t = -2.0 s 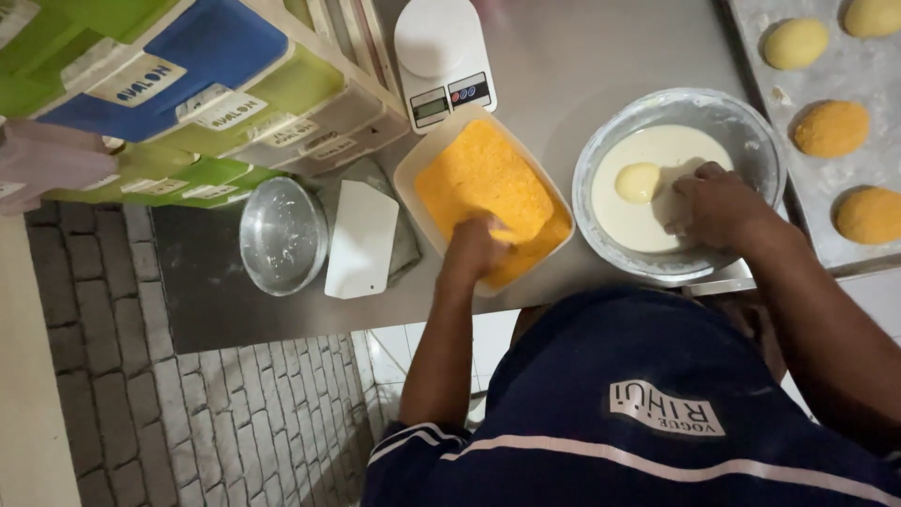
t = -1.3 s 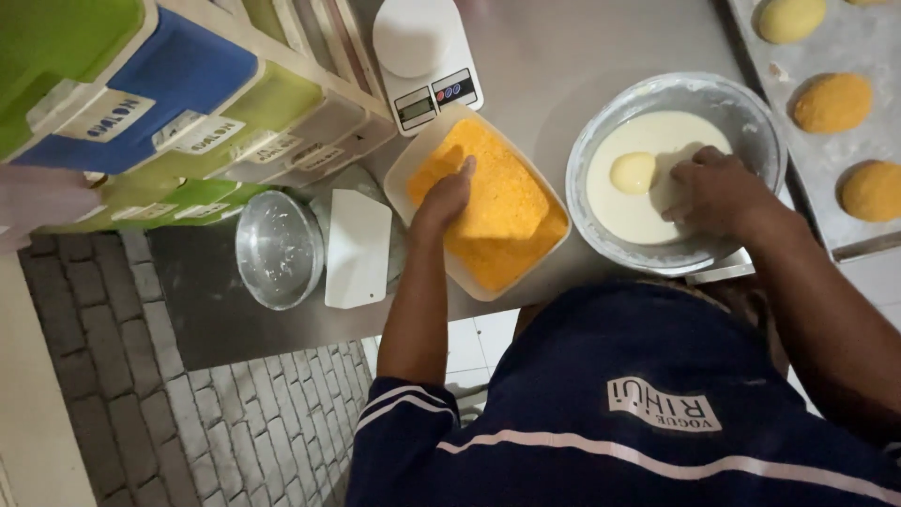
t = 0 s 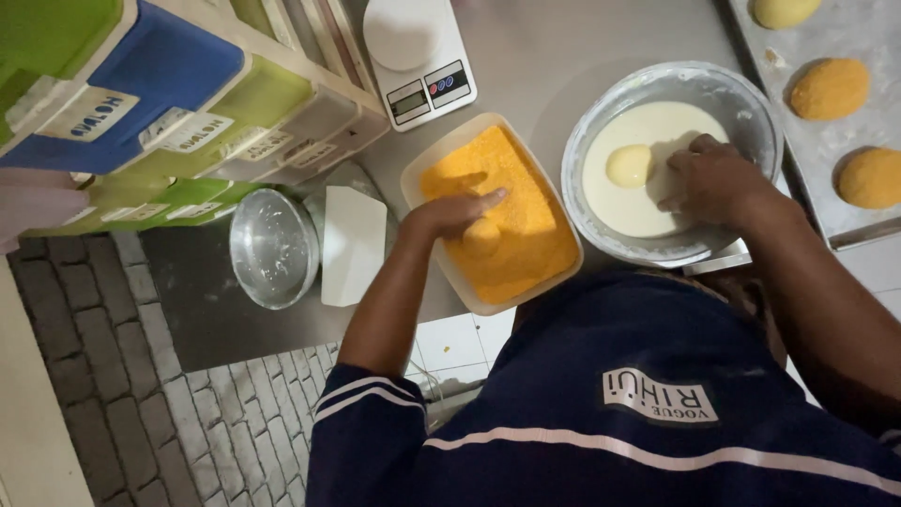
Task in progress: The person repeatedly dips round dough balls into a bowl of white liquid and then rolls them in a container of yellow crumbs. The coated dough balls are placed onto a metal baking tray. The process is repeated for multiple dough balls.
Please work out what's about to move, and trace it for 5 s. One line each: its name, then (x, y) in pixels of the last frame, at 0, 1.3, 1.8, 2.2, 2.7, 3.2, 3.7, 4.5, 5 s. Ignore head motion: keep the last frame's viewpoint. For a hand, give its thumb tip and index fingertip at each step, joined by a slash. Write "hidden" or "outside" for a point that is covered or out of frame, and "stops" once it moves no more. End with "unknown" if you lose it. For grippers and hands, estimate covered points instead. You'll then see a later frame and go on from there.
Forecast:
crumb-coated dough ball: (481, 237) (495, 258) (514, 273) (508, 266) (507, 266) (504, 257) (503, 262) (505, 190) (496, 199)
plastic container of yellow crumbs: (491, 213) (495, 215) (502, 229) stops
left hand: (507, 184)/(499, 204) (503, 197)/(492, 212) (512, 212)/(523, 233) (520, 216)/(538, 241) (522, 231)/(513, 230) (518, 267)/(517, 240) (509, 270)/(518, 246) (483, 174)/(506, 167) (480, 180)/(499, 171)
right hand: (663, 210)/(674, 176) (665, 207)/(674, 173) (663, 207)/(676, 173) (664, 211)/(673, 174) (662, 208)/(673, 170) (665, 205)/(675, 171) (662, 206)/(672, 170) (648, 168)/(642, 170) (641, 179)/(644, 166)

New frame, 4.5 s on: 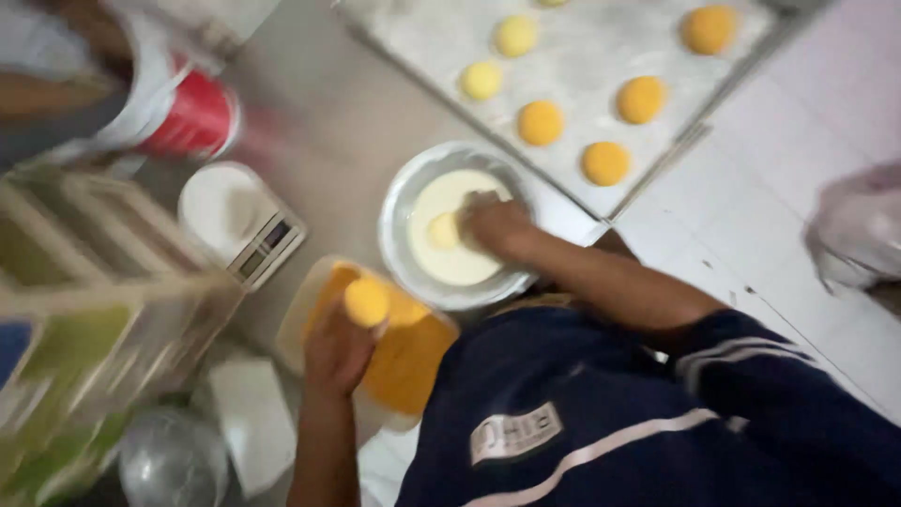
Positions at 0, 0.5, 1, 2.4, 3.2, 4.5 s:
crumb-coated dough ball: (366, 301) (361, 312) (358, 313) (357, 320) (358, 320) (444, 80)
left hand: (339, 299)/(358, 283) (339, 306)/(356, 288) (337, 307)/(351, 288) (333, 315)/(348, 298) (333, 316)/(351, 296) (432, 47)/(444, 52)
right hand: (476, 226)/(476, 227) (473, 238)/(473, 226) (464, 236)/(468, 224) (466, 235)/(469, 221) (466, 237)/(470, 222) (453, 229)/(464, 222)

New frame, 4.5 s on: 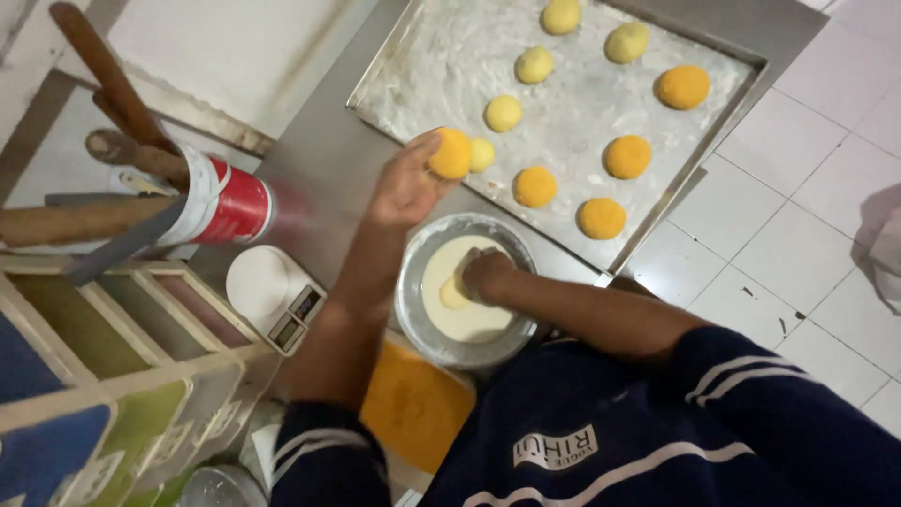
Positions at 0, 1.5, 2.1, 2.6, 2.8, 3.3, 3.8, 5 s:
crumb-coated dough ball: (449, 154) (573, 125) stops
left hand: (435, 130)/(446, 131) (432, 238)/(425, 211) (448, 473)/(426, 464) (440, 482)/(419, 471) (395, 455)/(375, 446) (383, 421)/(370, 410) (356, 422)/(349, 408) (334, 404)/(326, 397)
right hand: (470, 280)/(481, 273) (476, 276)/(477, 277) (506, 284)/(501, 282) (477, 262)/(462, 250) (490, 277)/(481, 266) (476, 319)/(478, 312) (451, 279)/(458, 276) (496, 267)/(492, 260)

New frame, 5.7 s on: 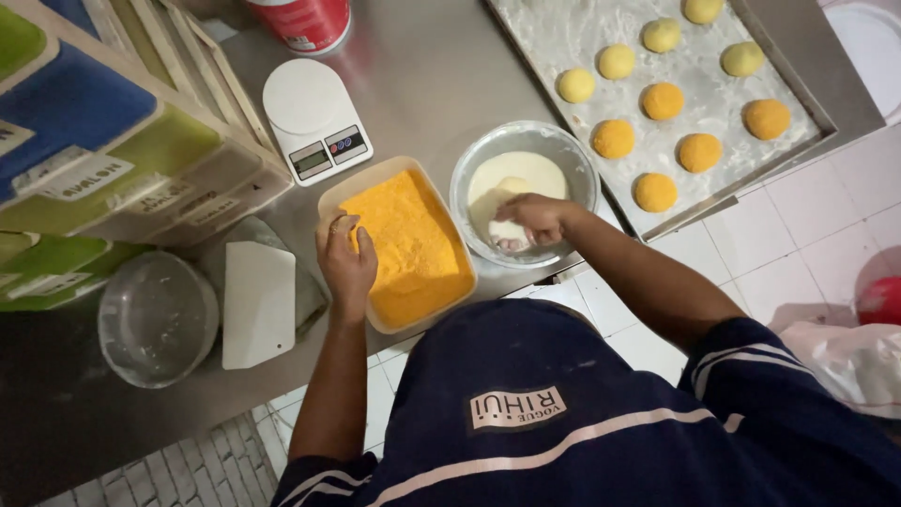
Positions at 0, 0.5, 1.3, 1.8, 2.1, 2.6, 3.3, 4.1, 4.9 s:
right hand: (498, 215)/(499, 220) (523, 166)/(529, 169) (521, 157)/(521, 155) (516, 145)/(511, 153) (513, 162)/(512, 167) (523, 159)/(514, 141) (520, 239)/(528, 234) (533, 158)/(524, 144) (520, 216)/(494, 191)

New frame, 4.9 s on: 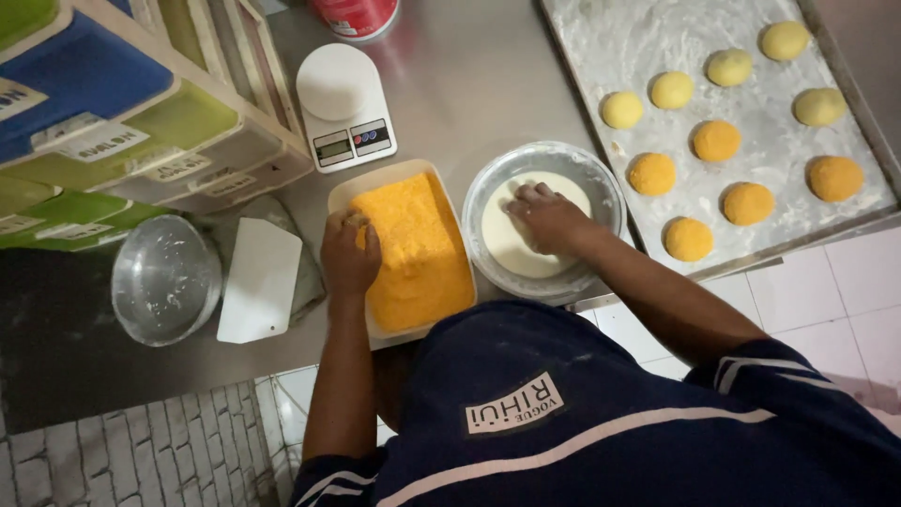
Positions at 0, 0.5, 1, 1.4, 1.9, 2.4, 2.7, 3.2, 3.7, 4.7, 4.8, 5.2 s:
round dough ball: (521, 206) (522, 224) (523, 246) (508, 253) (516, 234) (545, 183) (541, 237) (548, 217) (553, 226) (503, 219) (459, 244) (409, 269)
left hand: (369, 227)/(365, 220) (368, 226)/(365, 221) (368, 227)/(365, 223) (367, 227)/(365, 222) (368, 227)/(365, 223) (366, 229)/(362, 223) (365, 230)/(362, 226) (345, 237)/(342, 235) (349, 244)/(350, 242) (369, 245)/(363, 239) (369, 245)/(363, 238) (380, 242)/(371, 234)
right hand: (533, 242)/(511, 211) (539, 258)/(529, 227) (527, 240)/(520, 225) (500, 267)/(498, 239) (510, 235)/(507, 214) (541, 182)/(537, 162) (536, 231)/(535, 216) (546, 212)/(544, 197) (547, 221)/(547, 205) (505, 211)/(496, 194) (464, 245)/(450, 227) (470, 236)/(450, 222)

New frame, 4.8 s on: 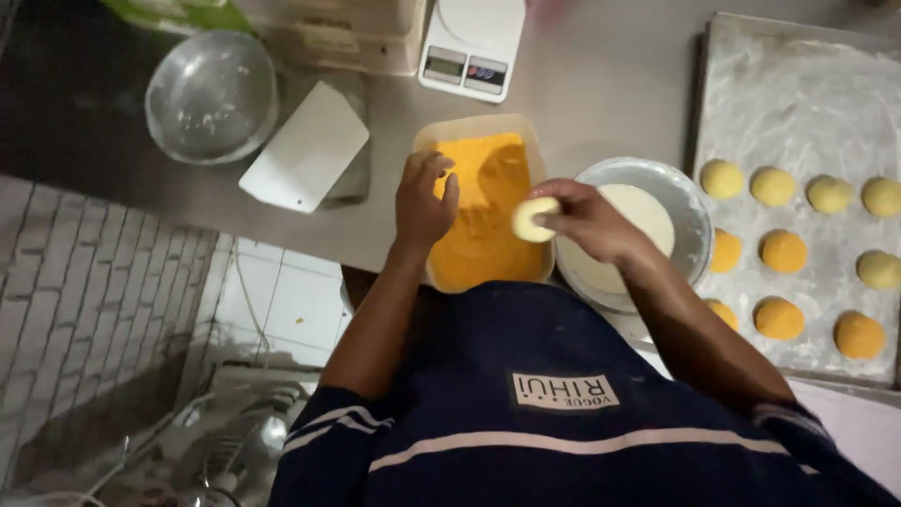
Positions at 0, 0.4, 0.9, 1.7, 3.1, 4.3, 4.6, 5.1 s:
round dough ball: (535, 220) (469, 218) (467, 210) hidden (477, 236) hidden hidden (480, 223)
left hand: (450, 175)/(450, 165) (456, 178)/(453, 166) (534, 222)/(539, 187) (523, 269)/(531, 191) (511, 197)/(488, 199) (506, 180)/(495, 167) (509, 182)/(489, 186) (501, 173)/(484, 179)
right hand: (538, 223)/(533, 200) (542, 218)/(532, 196) (610, 272)/(614, 226) stops

